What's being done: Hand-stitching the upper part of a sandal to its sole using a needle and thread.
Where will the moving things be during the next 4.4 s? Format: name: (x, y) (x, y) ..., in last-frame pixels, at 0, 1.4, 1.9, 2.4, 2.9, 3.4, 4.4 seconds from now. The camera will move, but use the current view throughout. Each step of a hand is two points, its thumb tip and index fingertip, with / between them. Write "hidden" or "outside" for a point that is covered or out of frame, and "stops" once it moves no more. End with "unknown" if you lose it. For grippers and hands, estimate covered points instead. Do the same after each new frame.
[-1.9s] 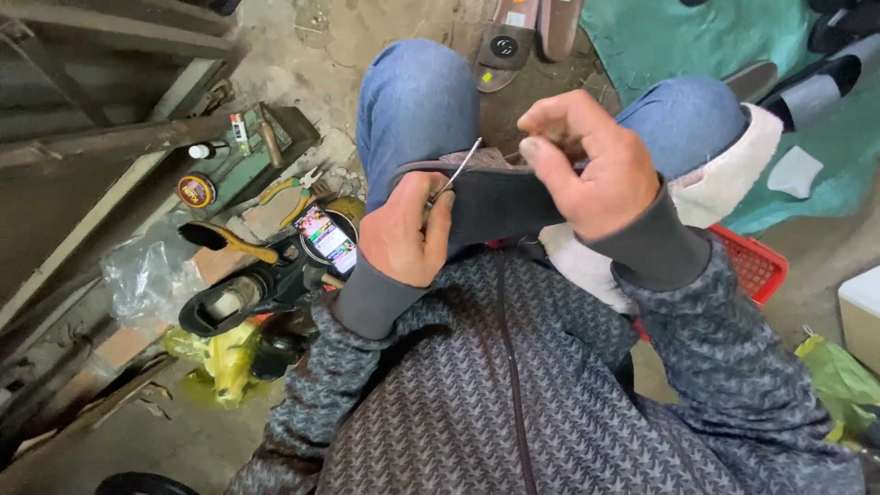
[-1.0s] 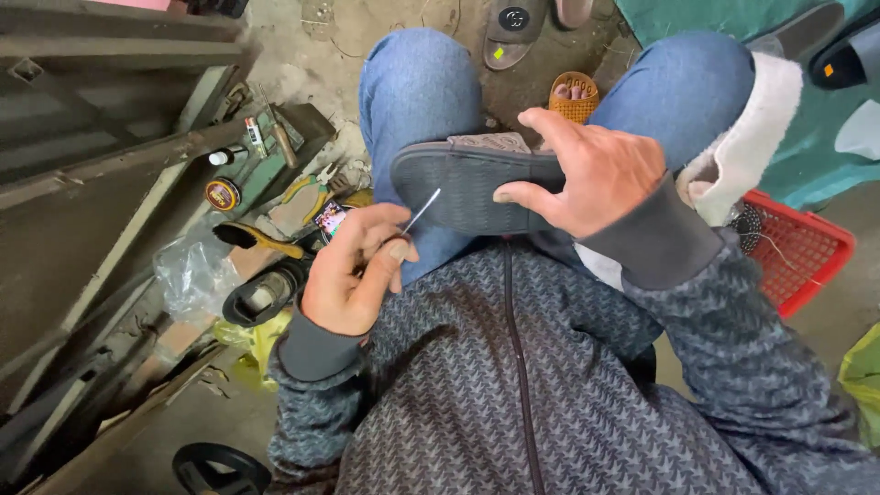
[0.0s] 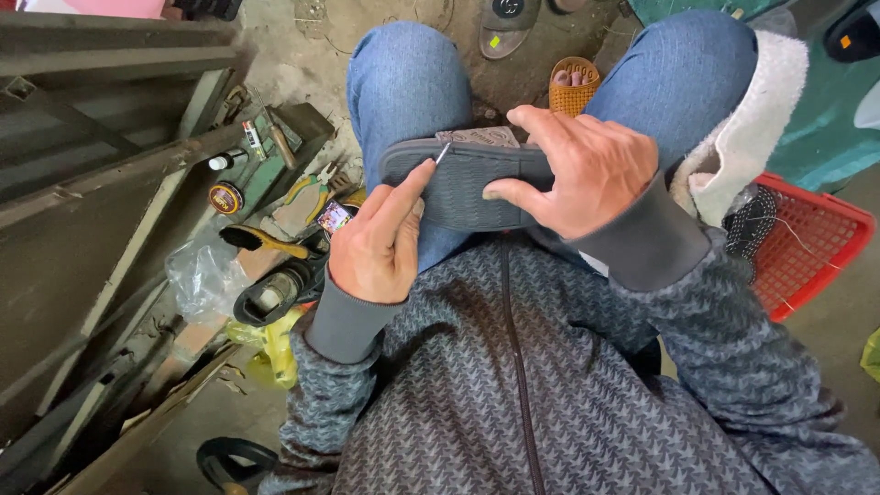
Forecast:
grey-brown slide sandal with patterned strap and green sticker: (498, 182) (499, 199) (489, 258) (467, 59) (605, 133) (645, 116) (657, 188)
stitching awl with metal needle: (436, 162) hidden (316, 255) (443, 287) (567, 319) (627, 352) (481, 262)
left hand: (411, 209)/(425, 166) (410, 215)/(393, 163) (391, 253)/(370, 211) (362, 211)/(356, 191) (551, 265)/(592, 253) (593, 282)/(661, 286) (525, 262)/(525, 180)
right hand: (482, 187)/(516, 120) (467, 229)/(513, 130) (568, 163)/(474, 122) (758, 204)/(799, 158) (641, 214)/(654, 139) (655, 219)/(653, 169) (594, 255)/(576, 254)

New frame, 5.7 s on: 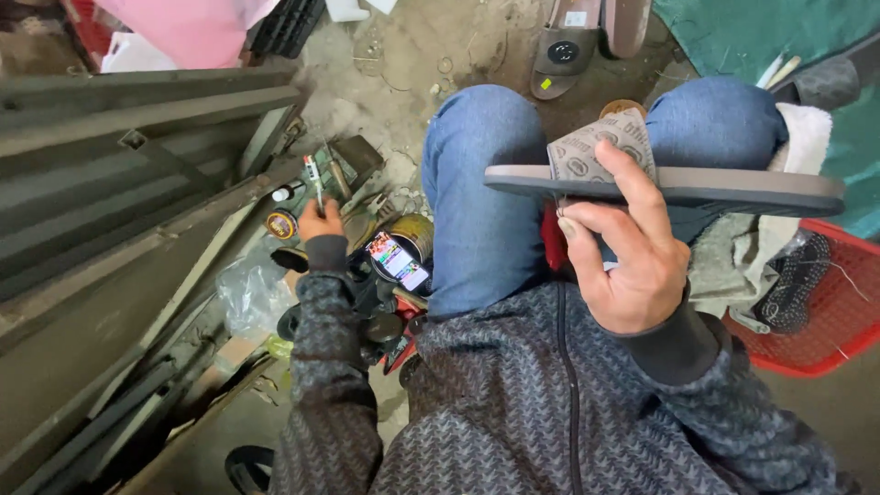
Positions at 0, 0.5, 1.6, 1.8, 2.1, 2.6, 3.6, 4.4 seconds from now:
grey-brown slide sandal with patterned strap and green sticker: (657, 179) (643, 173) (691, 201) (690, 204) (690, 206) (686, 203) (686, 205) (667, 174)
stitching awl with metal needle: hidden hidden (472, 235) hidden hidden hidden (472, 234) (432, 203)
lighter with red-orange button: (314, 179) (311, 173) (524, 235) (508, 243) (505, 229) (508, 229) (505, 225) (472, 192)
left hand: (331, 199)/(328, 206) (314, 173)/(310, 178) (508, 226)/(530, 229) (491, 215)/(516, 235) (483, 209)/(499, 228) (483, 205)/(492, 215) (526, 215)/(515, 223) (497, 191)/(492, 185)
right hand: (573, 216)/(567, 211) (556, 219)/(553, 218) (591, 245)/(586, 246) (593, 249)/(589, 251) (594, 249)/(588, 253) (592, 250)/(589, 254) (591, 257)/(592, 263) (689, 278)/(674, 263)

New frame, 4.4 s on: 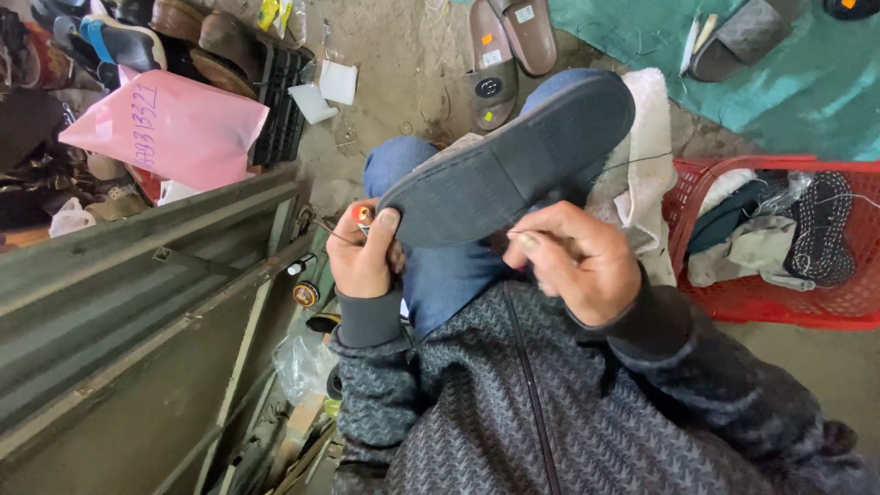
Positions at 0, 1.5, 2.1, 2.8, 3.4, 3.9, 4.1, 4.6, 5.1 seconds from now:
grey-brown slide sandal with patterned strap and green sticker: (502, 162) (530, 248) (576, 247) (573, 271) (595, 254) (635, 237) (613, 252) (652, 232) (674, 186)
stitching awl with metal needle: (341, 237) (387, 378) (380, 285) (368, 302) (372, 285) (448, 316) (482, 329) (581, 368) hidden
lighter with red-orange button: (364, 220) (409, 367) (395, 267) (382, 279) (390, 269) (552, 354) (571, 306) (580, 349) (441, 286)
left hand: (392, 214)/(391, 211) (456, 355)/(429, 309) (423, 272)/(413, 235) (422, 271)/(397, 239) (427, 257)/(404, 229) (554, 366)/(564, 264) (574, 327)/(576, 291) (581, 369)/(603, 269) (466, 290)/(461, 270)
right hand: (525, 239)/(509, 230) (593, 175)/(577, 212) (575, 254)/(571, 293) (550, 290)/(549, 304) (580, 279)/(567, 284) (613, 267)/(604, 231) (603, 278)/(608, 220) (630, 285)/(639, 235) (711, 222)/(662, 231)

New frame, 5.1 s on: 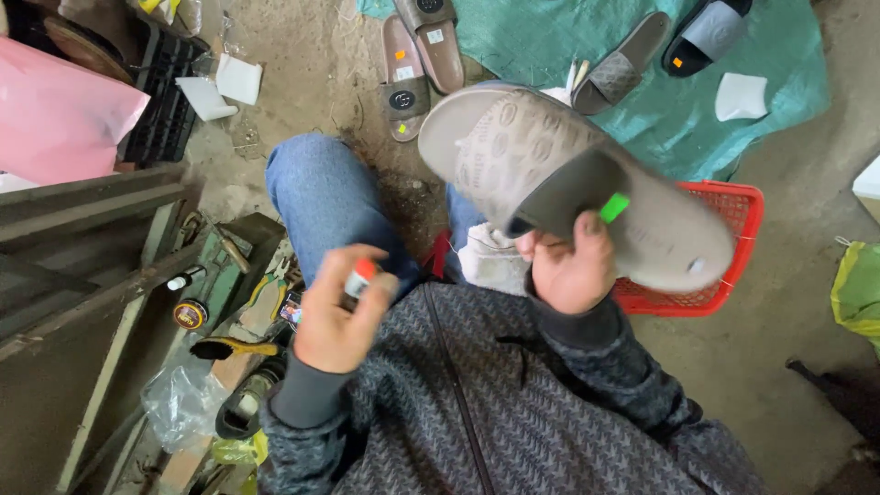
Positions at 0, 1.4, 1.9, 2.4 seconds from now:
grey-brown slide sandal with patterned strap and green sticker: (567, 186) (544, 178) (709, 182) hidden
stitching awl with metal needle: hidden hidden (233, 258) (481, 247)
lighter with red-orange button: (359, 279) (227, 276) hidden hidden
left hand: (385, 283)/(380, 262) (231, 279)/(216, 275) (227, 249)/(227, 236) (503, 252)/(471, 241)
right hand: (595, 216)/(559, 225) (568, 182)/(552, 203) (761, 219)/(732, 162) unknown

